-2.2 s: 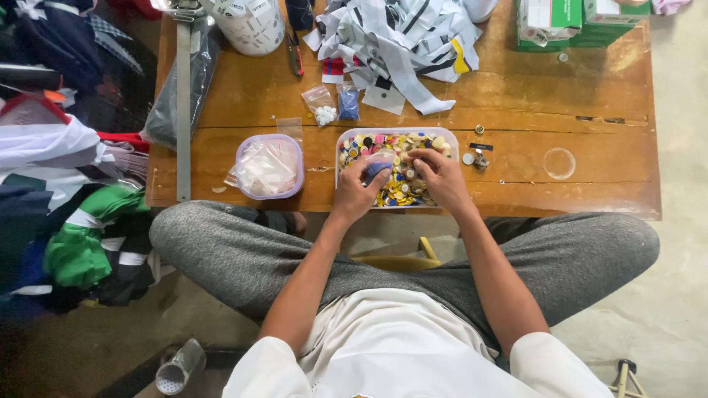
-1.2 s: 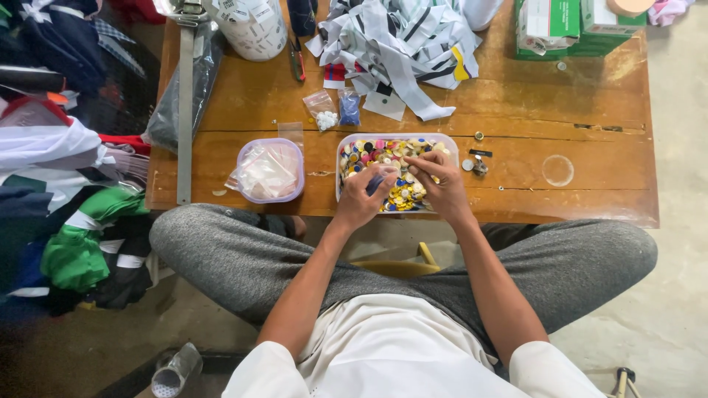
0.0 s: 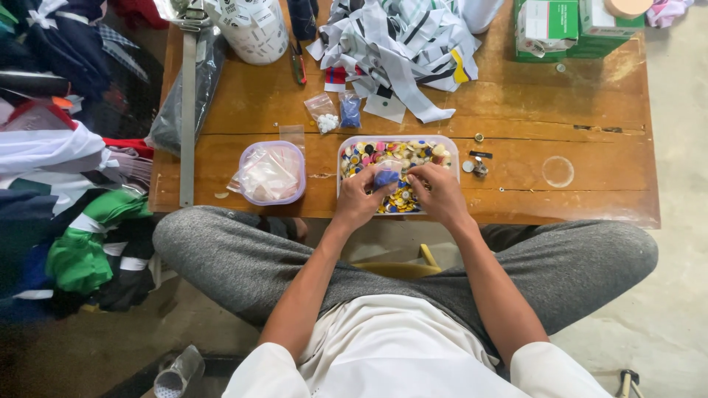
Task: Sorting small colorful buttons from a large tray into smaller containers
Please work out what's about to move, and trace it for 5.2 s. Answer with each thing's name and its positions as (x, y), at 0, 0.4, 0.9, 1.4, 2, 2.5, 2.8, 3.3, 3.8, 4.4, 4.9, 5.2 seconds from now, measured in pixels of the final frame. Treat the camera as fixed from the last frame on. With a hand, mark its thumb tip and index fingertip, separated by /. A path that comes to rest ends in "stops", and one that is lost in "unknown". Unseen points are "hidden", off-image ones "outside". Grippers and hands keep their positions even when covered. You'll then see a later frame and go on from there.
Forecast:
left hand: (398, 186)/(391, 174) (393, 182)/(385, 172) (395, 183)/(386, 173) (397, 181)/(385, 168) (393, 182)/(383, 177) (393, 178)/(379, 180) (393, 177)/(377, 179) (393, 174)/(380, 160) (399, 177)/(388, 171) (400, 171)/(392, 164) (399, 173)/(393, 169) (402, 179)/(394, 170)
right hand: (409, 177)/(407, 173) (413, 180)/(409, 171) (405, 185)/(405, 170) (409, 187)/(406, 173) (418, 173)/(416, 165) (434, 168)/(426, 147) (416, 171)/(418, 153) (413, 171)/(408, 164) stops

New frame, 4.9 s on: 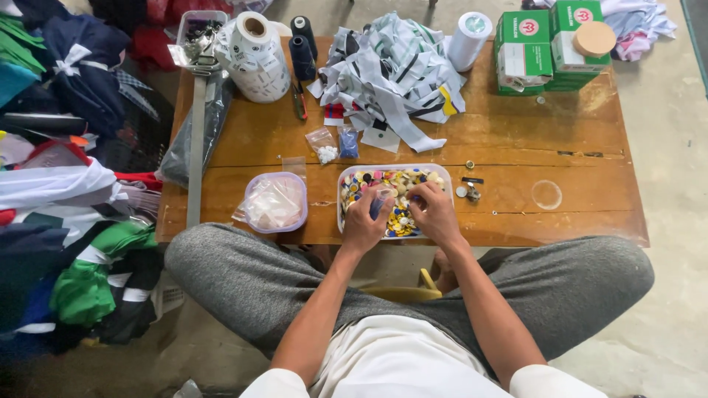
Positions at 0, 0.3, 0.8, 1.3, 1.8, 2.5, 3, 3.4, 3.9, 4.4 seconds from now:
small clear zip bag of blue buttons: (378, 202) (382, 205) (391, 214) (381, 205) (378, 194) (382, 196) (378, 193) (380, 201) (383, 209) (386, 209)
left hand: (396, 198)/(390, 195) (399, 204)/(391, 196) (408, 219)/(401, 203) (396, 204)/(392, 196) (395, 199)/(381, 186) (397, 206)/(385, 190) (391, 199)/(379, 191) (399, 204)/(386, 198) (403, 209)/(394, 202) (408, 213)/(397, 200)
right hand: (412, 201)/(407, 196) (409, 199)/(406, 192) (406, 210)/(401, 203) (400, 221)/(398, 200) (412, 195)/(409, 183) (410, 196)/(410, 180) (402, 206)/(403, 195) (409, 202)/(406, 193) (409, 190)/(410, 185) (401, 195)/(399, 188)

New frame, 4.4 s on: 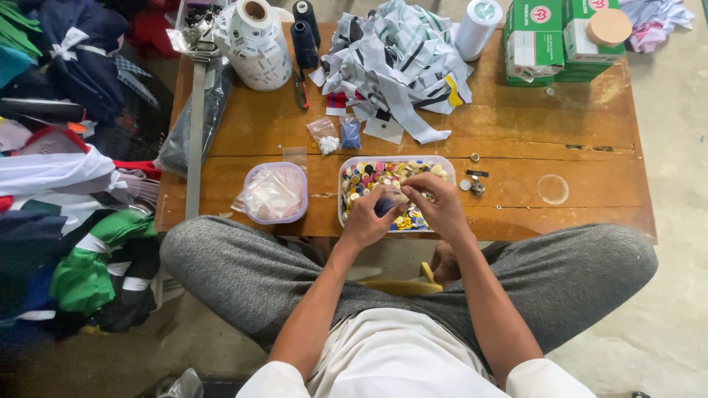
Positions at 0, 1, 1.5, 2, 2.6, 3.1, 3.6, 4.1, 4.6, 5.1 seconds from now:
small clear zip bag of blue buttons: (388, 202) (388, 196) (389, 194) (390, 200) (387, 197) (386, 200) (378, 193) stops
left hand: (410, 207)/(400, 194) (397, 204)/(393, 193) (399, 204)/(398, 187) (402, 208)/(394, 195) (399, 204)/(394, 198) (404, 204)/(401, 199) (394, 191)/(386, 187) stops
right hand: (404, 188)/(402, 182) (399, 198)/(395, 190) (403, 195)/(394, 188) (404, 200)/(392, 187) (401, 201)/(391, 188) (401, 201)/(393, 189) (401, 207)/(403, 185) (408, 190)/(404, 181) (409, 187)/(406, 179) (388, 208)/(392, 198)

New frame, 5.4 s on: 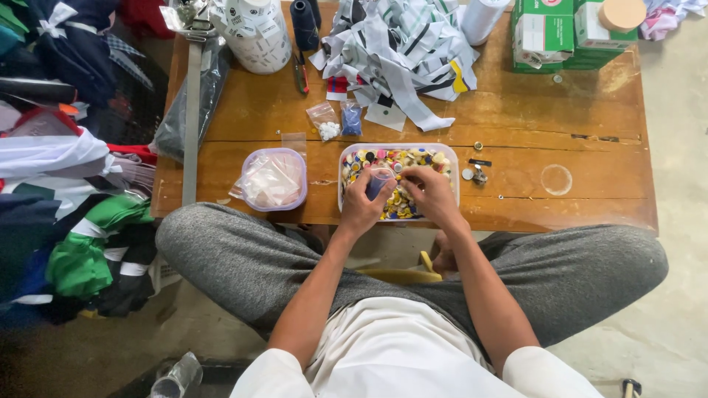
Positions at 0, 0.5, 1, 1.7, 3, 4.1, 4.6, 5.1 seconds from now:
left hand: (398, 183)/(389, 177) (397, 182)/(390, 178) (399, 183)/(390, 177) (398, 184)/(390, 179) (408, 194)/(396, 183) (411, 194)/(393, 193) (401, 190)/(392, 176) (395, 189)/(387, 167)
right hand: (402, 183)/(400, 172) (422, 172)/(413, 158) (405, 180)/(405, 169) (407, 175)/(407, 167) (408, 171)/(406, 162) (394, 178)/(398, 166) (390, 196)/(390, 174) (401, 188)/(396, 174)

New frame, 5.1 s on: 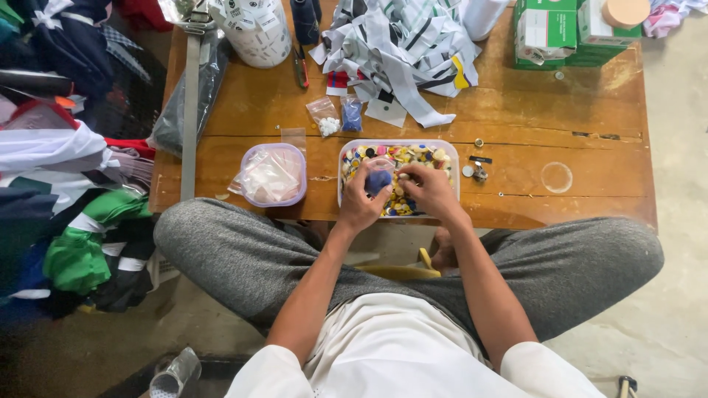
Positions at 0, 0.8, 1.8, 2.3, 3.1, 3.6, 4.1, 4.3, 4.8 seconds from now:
left hand: (395, 185)/(387, 163) (395, 177)/(382, 169) (398, 181)/(391, 172) (391, 171)/(384, 170) (391, 172)/(387, 172) (404, 189)/(401, 176) (393, 175)/(395, 162) (396, 174)/(393, 161) (397, 181)/(386, 160)
right hand: (401, 184)/(396, 171) (421, 167)/(412, 155) (407, 174)/(404, 165) (407, 179)/(404, 170) (405, 173)/(404, 166) (394, 175)/(394, 166) (397, 189)/(398, 169) (391, 195)/(400, 184) (413, 171)/(407, 158)

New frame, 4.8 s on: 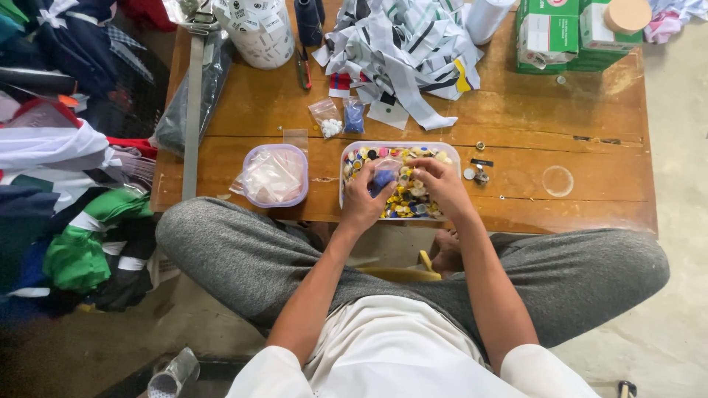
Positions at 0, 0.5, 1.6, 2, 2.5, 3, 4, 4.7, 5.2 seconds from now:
left hand: (399, 183)/(388, 162) (400, 182)/(383, 166) (388, 176)/(382, 162) (398, 178)/(384, 171) (407, 190)/(399, 181) (408, 194)/(398, 188) (400, 185)/(389, 174) (394, 176)/(391, 176) (394, 176)/(392, 174)

